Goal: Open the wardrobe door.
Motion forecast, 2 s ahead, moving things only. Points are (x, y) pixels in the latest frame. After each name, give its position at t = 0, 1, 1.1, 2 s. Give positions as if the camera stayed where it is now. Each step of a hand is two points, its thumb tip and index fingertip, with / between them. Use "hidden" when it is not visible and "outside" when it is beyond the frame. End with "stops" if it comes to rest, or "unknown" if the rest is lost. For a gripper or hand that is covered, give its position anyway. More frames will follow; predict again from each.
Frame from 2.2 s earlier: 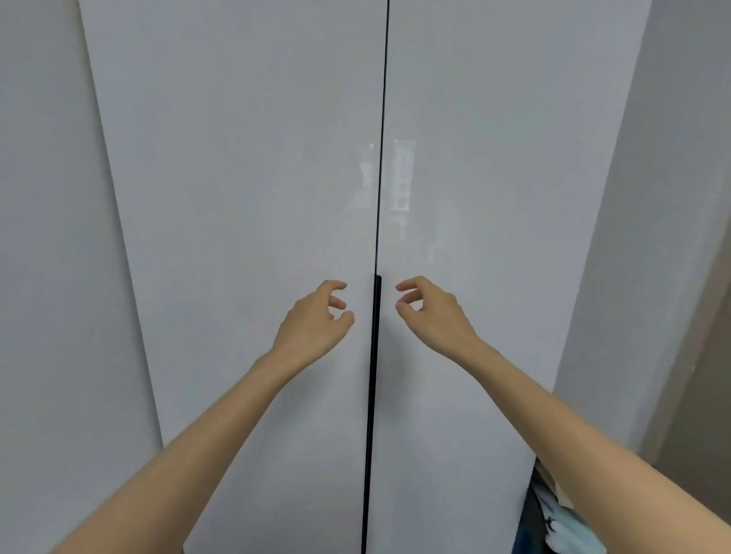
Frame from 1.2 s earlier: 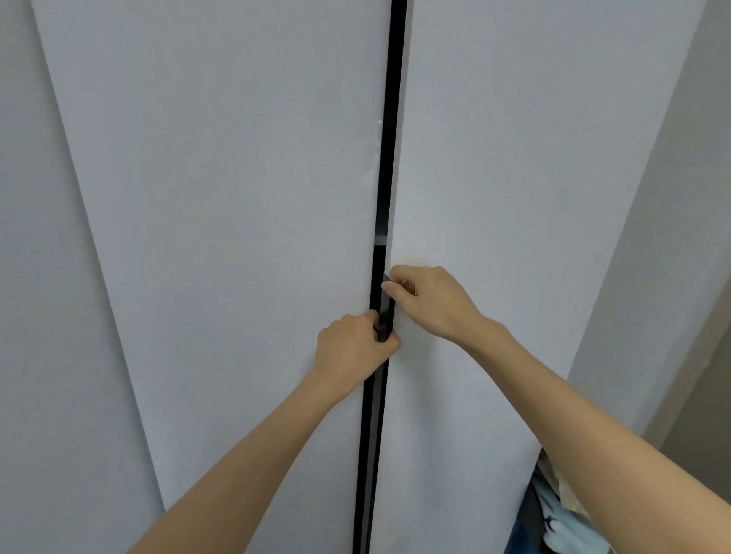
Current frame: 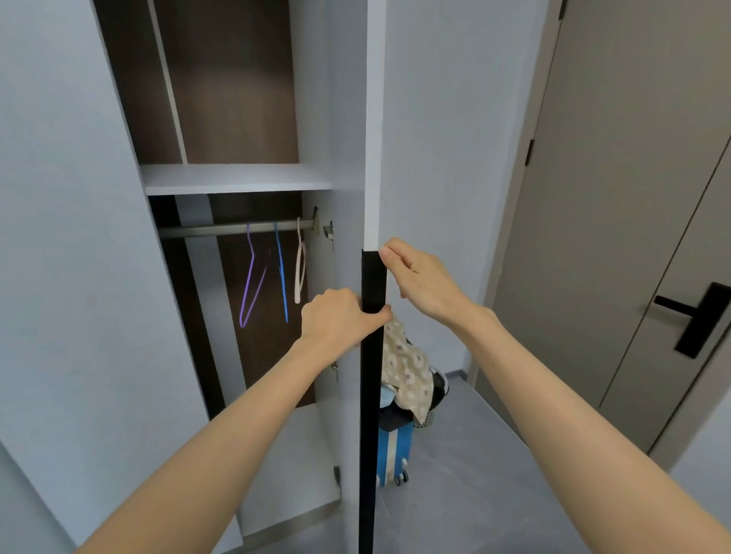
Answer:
white wardrobe door with black handle: (354, 274) (371, 252) stops
plain white wardrobe door: (86, 286) (86, 286) (86, 286) outside
left hand: (390, 301)/(356, 325) (333, 320)/(319, 306) (295, 331)/(281, 310) (144, 246)/(67, 199)
right hand: (383, 247)/(386, 271) (380, 299)/(369, 298) (348, 299)/(335, 296) (142, 193)/(153, 173)

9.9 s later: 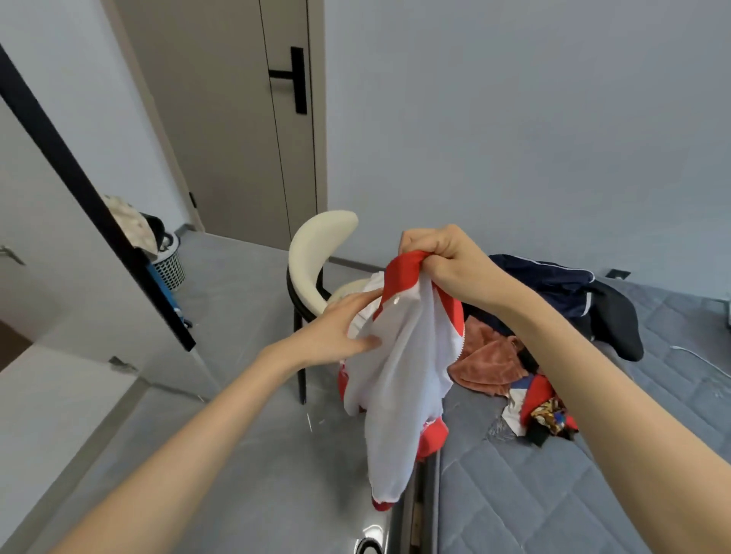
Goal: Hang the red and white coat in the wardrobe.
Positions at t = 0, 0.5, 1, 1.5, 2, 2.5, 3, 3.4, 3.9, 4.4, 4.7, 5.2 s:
red and white coat: (402, 371) (292, 467) (74, 436) outside outside outside outside outside outside outside outside outside
left hand: (383, 340)/(397, 288) (257, 404)/(250, 358) outside outside outside outside outside outside outside outside outside outside
right hand: (433, 274)/(398, 283) (288, 292)/(243, 308) (108, 291)/(56, 292) outside outside outside outside outside outside outside outside outside

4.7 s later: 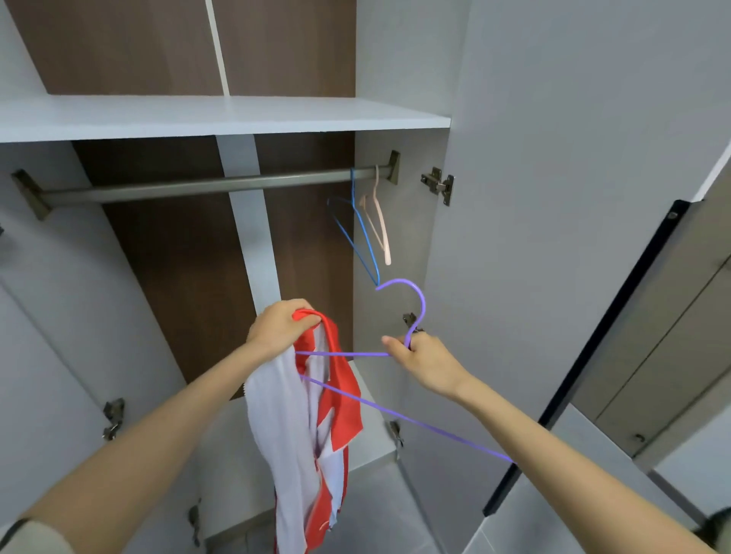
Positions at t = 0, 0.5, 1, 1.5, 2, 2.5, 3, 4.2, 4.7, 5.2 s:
red and white coat: (303, 423) (273, 398) (223, 395) (207, 403) (175, 414) (193, 400) (231, 391) (245, 350) (244, 299) (252, 273)
purple hanger: (400, 375) (348, 337) (318, 316) (283, 277) (238, 286) (217, 304) (230, 314) (248, 250) (246, 221) (248, 223)
left hand: (316, 314)/(316, 319) (301, 286)/(310, 287) (277, 273)/(268, 272) (229, 251)/(228, 246) (182, 251)/(192, 256) (174, 274)/(175, 269) (179, 288)/(184, 289) (218, 248)/(221, 247) (221, 218)/(222, 220) (232, 224)/(232, 227)
right hand: (385, 337)/(416, 353) (341, 279)/(364, 321) (315, 252)/(317, 297) (281, 381)/(290, 381) (282, 369)/(284, 355) (307, 343)/(308, 347) (333, 332)/(340, 322) (273, 264)/(270, 263) (263, 225)/(263, 236) (266, 227)/(267, 236)

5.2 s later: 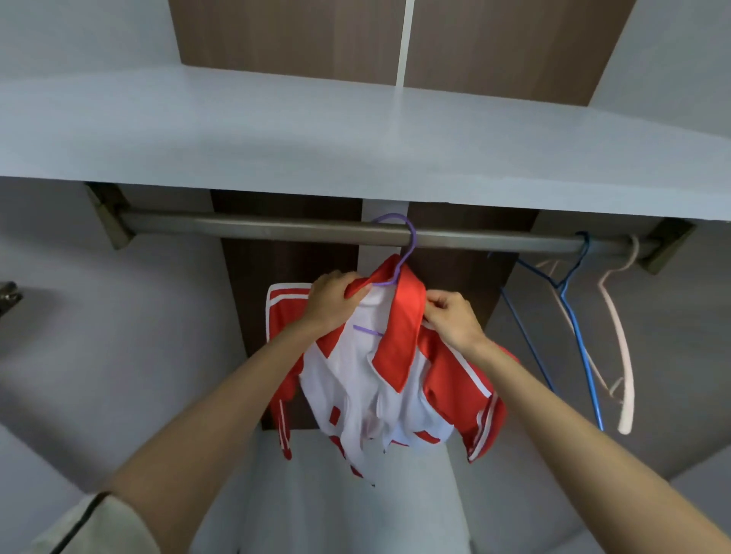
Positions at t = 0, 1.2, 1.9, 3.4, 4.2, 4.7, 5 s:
red and white coat: (377, 371) (373, 392) (380, 382) (383, 432) (375, 456) (378, 453) (381, 445)
left hand: (366, 286)/(362, 285) (349, 353)/(357, 350) (312, 465)/(315, 457) (330, 518)/(333, 506) (337, 521)/(339, 515) (341, 523)/(339, 511) (340, 526)/(336, 511)
right hand: (415, 303)/(414, 317) (408, 372)/(405, 380) (335, 520)/(330, 514) (342, 523)/(339, 511) (340, 540)/(338, 532) (342, 540)/(344, 535) (345, 536)/(347, 532)

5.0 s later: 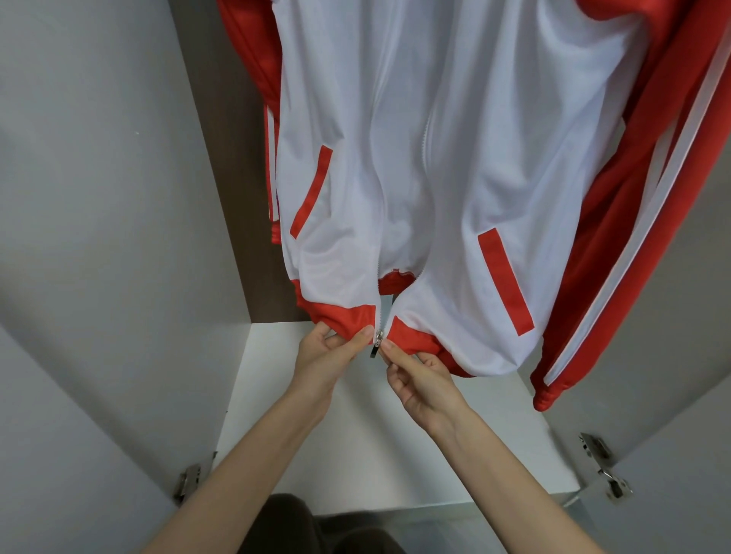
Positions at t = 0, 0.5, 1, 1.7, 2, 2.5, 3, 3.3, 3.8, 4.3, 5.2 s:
red and white coat: (440, 166) (433, 177) (436, 185) (422, 165) (412, 123) outside outside outside outside outside outside
left hand: (371, 328)/(361, 315) (368, 343)/(360, 333) (369, 355)/(361, 346) (362, 320)/(313, 306) (366, 280)/(356, 284) (394, 111)/(352, 141) outside outside outside outside outside
right hand: (379, 345)/(384, 341) (376, 360)/(368, 363) (381, 364)/(375, 373) (362, 266)/(358, 280) (371, 221)/(371, 229) outside outside outside outside outside outside

